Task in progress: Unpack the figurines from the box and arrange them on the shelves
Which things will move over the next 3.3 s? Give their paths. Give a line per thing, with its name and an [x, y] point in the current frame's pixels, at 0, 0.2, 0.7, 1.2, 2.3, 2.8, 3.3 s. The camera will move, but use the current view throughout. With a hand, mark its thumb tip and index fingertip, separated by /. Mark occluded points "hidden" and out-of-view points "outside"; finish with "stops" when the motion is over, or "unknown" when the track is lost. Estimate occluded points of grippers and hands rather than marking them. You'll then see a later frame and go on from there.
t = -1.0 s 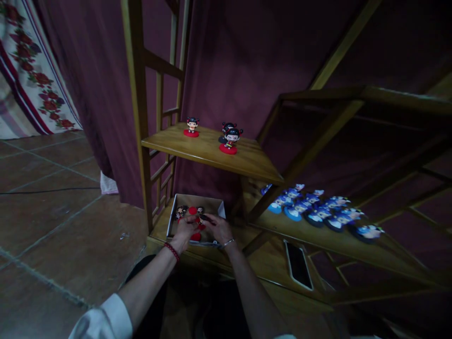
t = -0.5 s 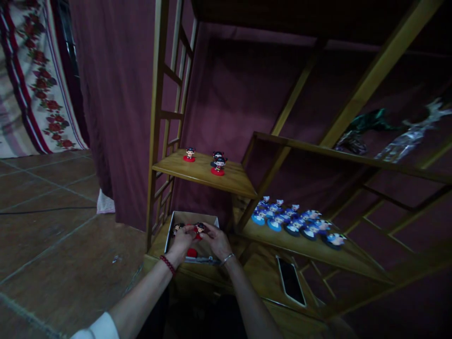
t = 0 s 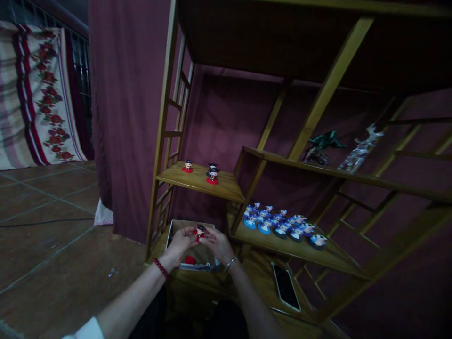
small black-haired figurine in a red top on a red base: [199, 233] [199, 232] [196, 228] [191, 218] [189, 175] [186, 169] [186, 168]
left hand: [200, 236]/[199, 231] [202, 238]/[201, 230] [199, 238]/[197, 226] [193, 228]/[192, 215] [188, 184]/[188, 173] [184, 178]/[185, 171] [183, 176]/[185, 170]
right hand: [200, 241]/[198, 229] [198, 242]/[197, 228] [196, 240]/[198, 224] [192, 229]/[196, 215] [189, 184]/[191, 170] [186, 178]/[187, 164] [185, 177]/[187, 165]

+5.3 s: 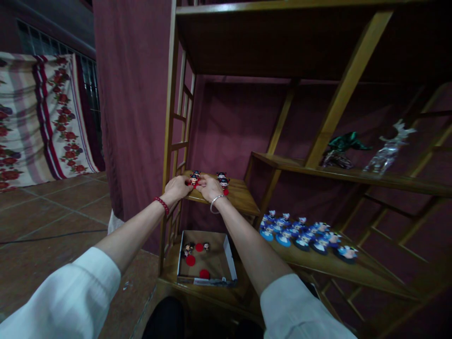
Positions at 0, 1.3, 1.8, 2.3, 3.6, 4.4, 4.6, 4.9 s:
right hand: [196, 188]/[197, 179] [202, 188]/[198, 178] [202, 188]/[197, 179] [202, 188]/[197, 179] [198, 187]/[197, 181] [203, 190]/[200, 181] [203, 194]/[197, 185] [206, 207]/[195, 197]

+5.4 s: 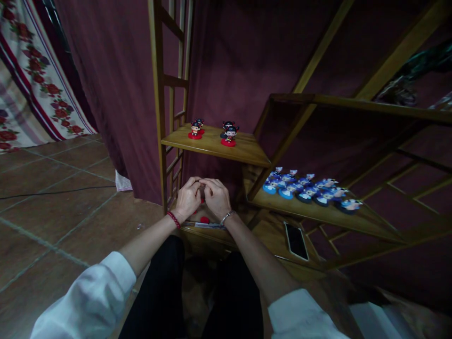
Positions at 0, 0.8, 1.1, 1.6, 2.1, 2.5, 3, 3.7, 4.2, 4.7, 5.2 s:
small pale-faced figurine with black hair and dark outfit: [194, 199] [194, 199] [194, 199] [194, 199] [194, 199] [194, 201] [194, 201] [198, 203] [203, 204] [207, 202] [208, 203]
left hand: [196, 190]/[205, 186] [200, 222]/[202, 221] [198, 222]/[199, 222] [195, 214]/[190, 206] [196, 209]/[190, 202] [195, 206]/[192, 201] [192, 205]/[193, 200] [195, 202]/[194, 198] [203, 203]/[201, 198] [207, 202]/[205, 197] [208, 201]/[207, 197]
right hand: [209, 187]/[199, 183] [208, 214]/[203, 213] [209, 217]/[204, 216] [207, 216]/[203, 215] [203, 209]/[200, 206] [197, 204]/[192, 200] unknown

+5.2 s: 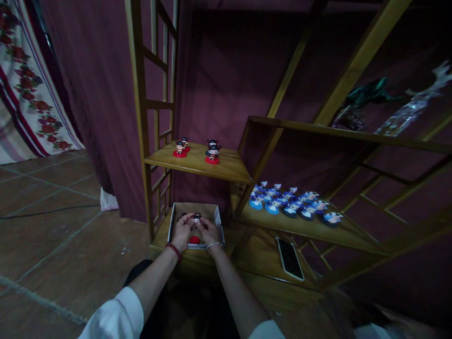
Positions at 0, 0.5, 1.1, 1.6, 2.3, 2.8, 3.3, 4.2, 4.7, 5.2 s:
small pale-faced figurine with black hair and dark outfit: [196, 220] [197, 222] [196, 226] [194, 226] [195, 228] [196, 227] [196, 227] [201, 227] stops
left hand: [195, 219]/[194, 215] [197, 223]/[197, 218] [199, 229]/[197, 223] [198, 228]/[196, 224] [196, 229]/[193, 229] [194, 232]/[193, 229] [195, 231]/[192, 230] [190, 237]/[192, 235] unknown

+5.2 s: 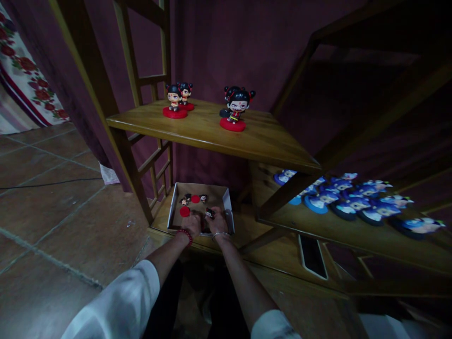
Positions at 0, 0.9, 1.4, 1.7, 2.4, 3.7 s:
right hand: [208, 217]/[211, 210] [209, 216]/[212, 210] [209, 215]/[213, 209] [209, 216]/[211, 209] [203, 219]/[205, 211] [202, 221]/[200, 215]

